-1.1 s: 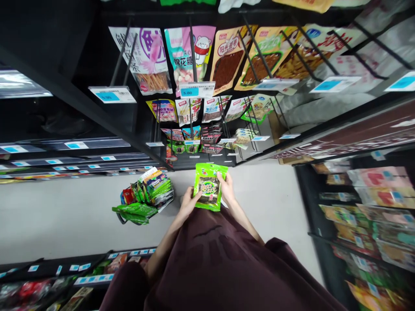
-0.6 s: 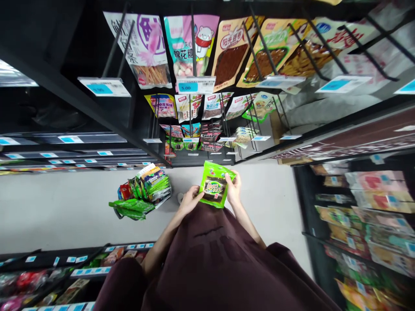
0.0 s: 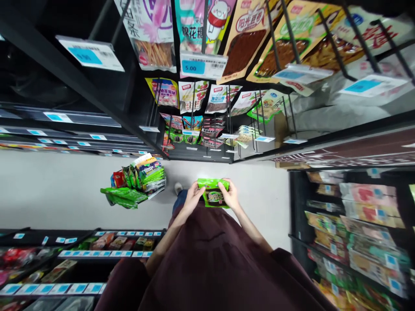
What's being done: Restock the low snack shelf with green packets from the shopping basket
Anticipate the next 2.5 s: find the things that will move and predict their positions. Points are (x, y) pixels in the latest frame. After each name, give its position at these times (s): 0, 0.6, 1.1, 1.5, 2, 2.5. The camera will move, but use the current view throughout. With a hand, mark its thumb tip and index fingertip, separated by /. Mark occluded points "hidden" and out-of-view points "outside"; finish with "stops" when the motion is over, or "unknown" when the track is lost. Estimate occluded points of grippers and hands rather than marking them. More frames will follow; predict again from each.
green snack packet: (214, 194) (196, 190) (201, 173) (202, 162) (205, 162) (206, 158)
left hand: (204, 186)/(203, 182) (188, 180)/(190, 180) (197, 168)/(199, 168) (202, 158)/(202, 157) (207, 157)/(207, 156) (206, 154)/(207, 153)
right hand: (219, 182)/(219, 181) (200, 183)/(200, 184) (204, 170)/(202, 170) (205, 160)/(205, 159) (208, 158)/(208, 157) (210, 155)/(211, 154)

